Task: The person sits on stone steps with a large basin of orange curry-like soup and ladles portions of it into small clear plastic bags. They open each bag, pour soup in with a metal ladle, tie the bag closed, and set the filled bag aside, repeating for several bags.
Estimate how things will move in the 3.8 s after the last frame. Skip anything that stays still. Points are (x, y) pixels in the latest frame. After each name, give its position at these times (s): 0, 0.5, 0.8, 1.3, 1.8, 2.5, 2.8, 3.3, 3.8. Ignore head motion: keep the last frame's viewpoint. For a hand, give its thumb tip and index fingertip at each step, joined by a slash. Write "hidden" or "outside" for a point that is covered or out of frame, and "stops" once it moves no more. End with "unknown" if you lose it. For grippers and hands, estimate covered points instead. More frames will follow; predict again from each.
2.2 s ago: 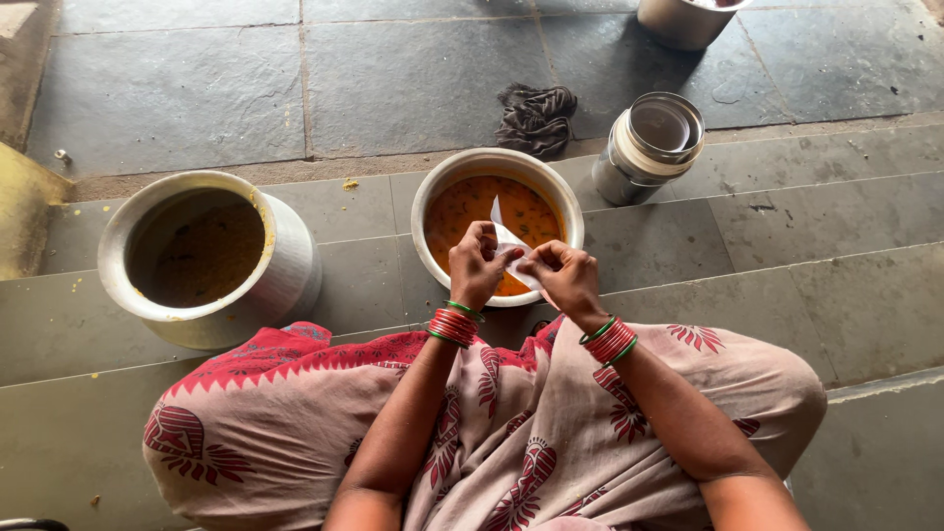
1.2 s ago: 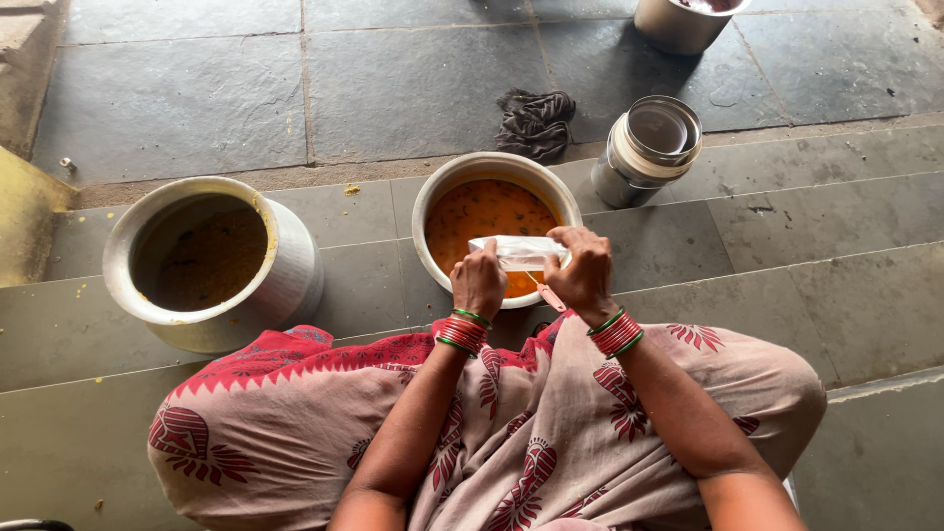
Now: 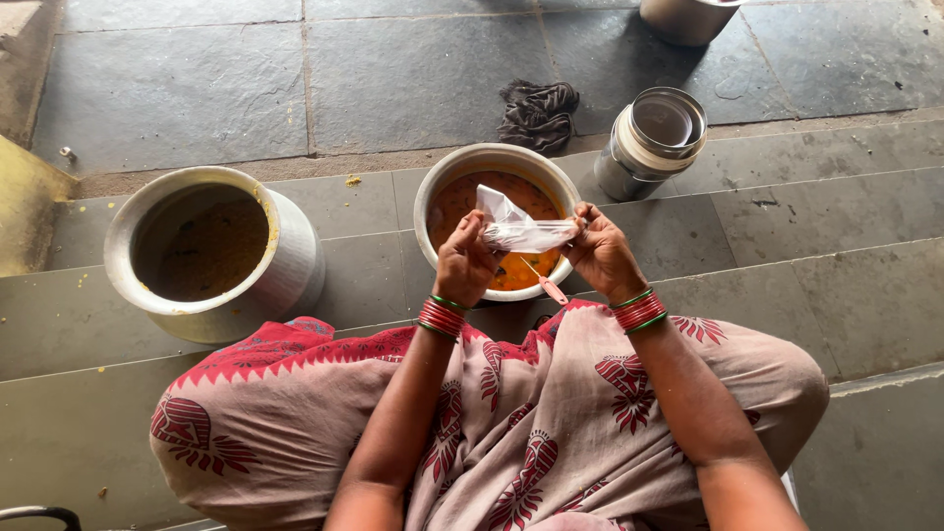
small clear plastic bag: (519, 226) (518, 248) (513, 249) (472, 234) (451, 227) (437, 223) stops
metal ladle with pink handle: (538, 276) (538, 276) (538, 276) (536, 275) (528, 265) (537, 236) (533, 258) (528, 245) (515, 270)
left hand: (470, 221)/(480, 216) (489, 250)/(495, 234) (489, 258)/(509, 250) (444, 237)/(449, 214) (427, 213)/(426, 209) (412, 208)/(415, 217) stops
right hand: (579, 219)/(580, 211) (556, 244)/(566, 227) (548, 243)/(552, 229) (536, 268)/(560, 250) (515, 283)/(531, 294) (550, 268)/(554, 264) (546, 284)/(543, 282) (544, 280)/(548, 283) (525, 280)/(520, 283)

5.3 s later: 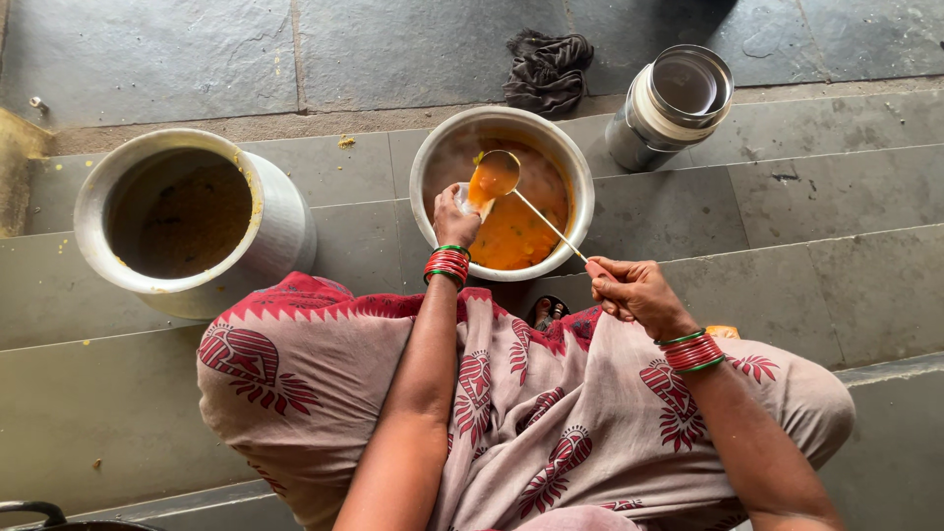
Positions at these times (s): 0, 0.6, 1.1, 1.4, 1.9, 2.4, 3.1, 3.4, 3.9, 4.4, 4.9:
small clear plastic bag: (472, 202) (472, 202) (474, 199) (478, 196) (500, 203) (516, 215) (519, 217) (521, 218) (523, 220) (527, 228) (519, 230)
metal ladle with pink handle: (546, 221) (540, 223) (530, 224) (550, 217) (533, 239) (543, 254) stops
left hand: (480, 209)/(457, 178) (483, 211)/(457, 178) (483, 201)/(456, 171) (487, 198)/(460, 164) (507, 208)/(489, 168) (518, 221)/(509, 181) (519, 224)/(511, 184) (522, 226)/(515, 185) (525, 228)/(516, 189) (527, 240)/(525, 197) (523, 240)/(524, 199)
right hand: (598, 280)/(588, 261) (584, 290)/(583, 262) (582, 295)/(574, 266) (577, 273)/(574, 251) (539, 266)/(541, 266) (571, 178)/(533, 205) (557, 190)/(540, 205) (568, 180)/(549, 203) (574, 178)/(552, 211) (559, 191)/(548, 206) (529, 205)/(521, 218)

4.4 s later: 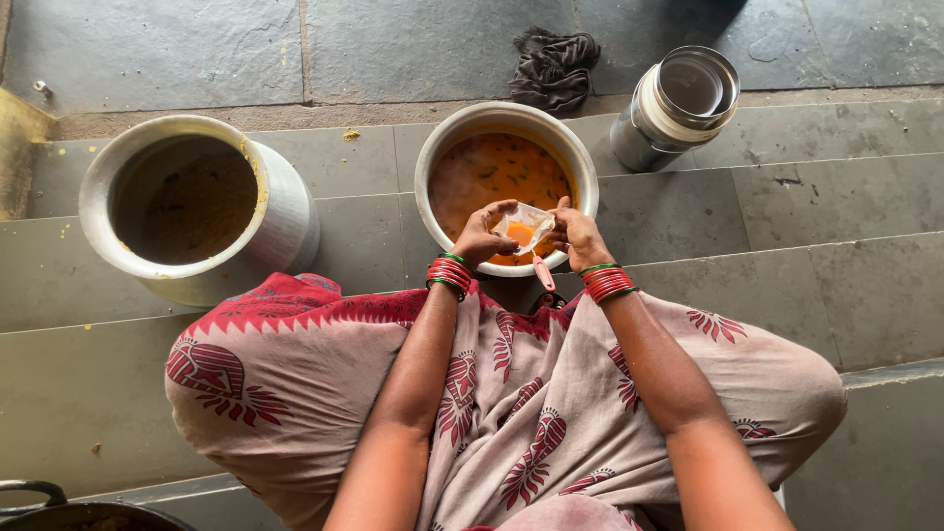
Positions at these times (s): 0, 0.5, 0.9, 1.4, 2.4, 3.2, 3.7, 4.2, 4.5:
small clear plastic bag: (524, 229) (516, 231) (523, 233) (523, 237) (521, 233) (501, 222) (496, 252) (515, 224) (506, 216)
left hand: (523, 241)/(523, 197) (520, 241)/(522, 200) (518, 245)/(522, 201) (517, 246)/(526, 208) (491, 210)/(501, 205) (487, 203)/(493, 204) (473, 247)/(478, 247) (482, 201)/(488, 199) (473, 197)/(485, 196)
right hand: (558, 192)/(546, 208) (526, 206)/(518, 219) (556, 187)/(550, 197) (536, 221)/(537, 225) (542, 205)/(546, 209) (520, 208)/(515, 205) (525, 237)/(516, 242) (522, 202)/(508, 205) (515, 198)/(510, 201)

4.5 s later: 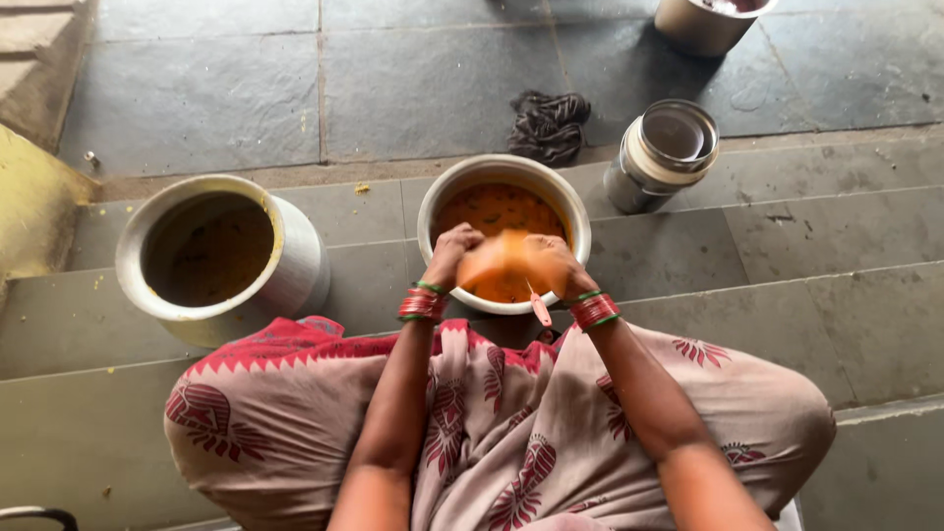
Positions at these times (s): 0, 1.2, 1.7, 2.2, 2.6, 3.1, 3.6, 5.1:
small clear plastic bag: (512, 265) (512, 259) (526, 264) (521, 290) (511, 274) (504, 317) (517, 304) (531, 290)
left hand: (478, 248)/(489, 246) (498, 255)/(501, 266) (513, 253)/(512, 268) (515, 282)/(517, 286) (498, 280)/(494, 287) (510, 285)/(515, 289) (517, 284)/(522, 278) (528, 279)/(523, 276)
right hand: (520, 247)/(515, 250) (547, 241)/(541, 221) (523, 265)/(524, 245) (538, 254)/(533, 256) (525, 280)/(517, 277) (513, 297)/(502, 295) (528, 265)/(526, 267) (534, 273)/(527, 265)

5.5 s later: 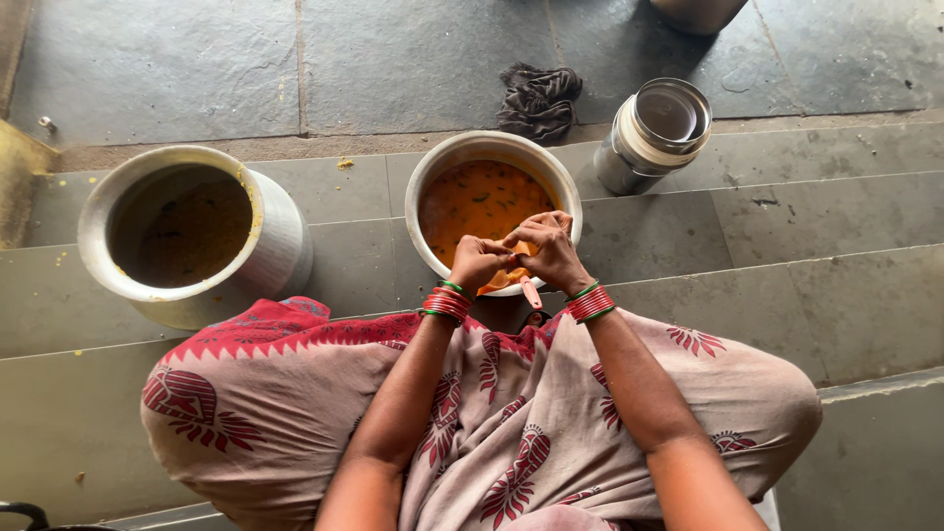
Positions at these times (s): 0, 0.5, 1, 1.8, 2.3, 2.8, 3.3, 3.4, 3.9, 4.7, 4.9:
small clear plastic bag: (509, 265) (502, 245) (523, 234) (498, 273) (521, 262) (533, 262) (504, 256) (500, 266) (496, 262) (498, 255) (519, 248)
left hand: (516, 254)/(516, 251) (496, 234)/(499, 233) (515, 249)/(515, 244) (506, 238)/(504, 245) (513, 246)/(510, 246) (519, 262)/(522, 244) (499, 239)/(500, 235) (499, 244)/(500, 238) (497, 239)/(497, 240) (485, 229)/(488, 225) (486, 230)/(492, 221)
right hand: (515, 257)/(510, 245) (506, 247)/(507, 236) (548, 217)/(543, 220) (513, 242)/(504, 240) (524, 227)/(520, 228) (521, 239)/(520, 242) (506, 249)/(506, 231) (504, 254)/(507, 237) (500, 253)/(500, 247) (512, 242)/(516, 238) (546, 232)/(545, 231)

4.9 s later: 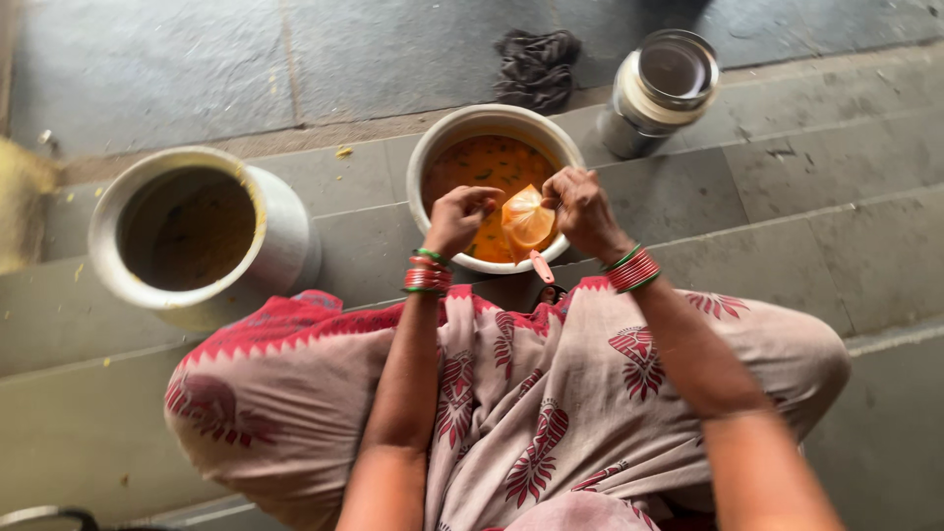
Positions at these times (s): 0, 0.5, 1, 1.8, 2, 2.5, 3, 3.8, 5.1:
small clear plastic bag: (527, 218) (744, 237) (746, 346) (767, 348) (767, 348) hidden hidden hidden hidden
small clear plastic bag: hidden (773, 446) (773, 446) (785, 441) (814, 421) (787, 161) (534, 181) (507, 204) (511, 239)
left hand: (491, 204)/(497, 193) (485, 313)/(481, 311) (454, 333)/(446, 332) (446, 317)/(440, 314) (444, 306)/(438, 304) (492, 231)/(492, 199) (480, 211)/(486, 206) (455, 200)/(445, 189) (500, 220)/(495, 212)
right hand: (553, 200)/(551, 198) (766, 224)/(772, 230) (761, 339)/(773, 338) (747, 445)/(754, 454) (796, 424)/(803, 432) (712, 206)/(714, 202) (538, 233)/(549, 206) (558, 198)/(562, 189) (521, 222)/(533, 212)

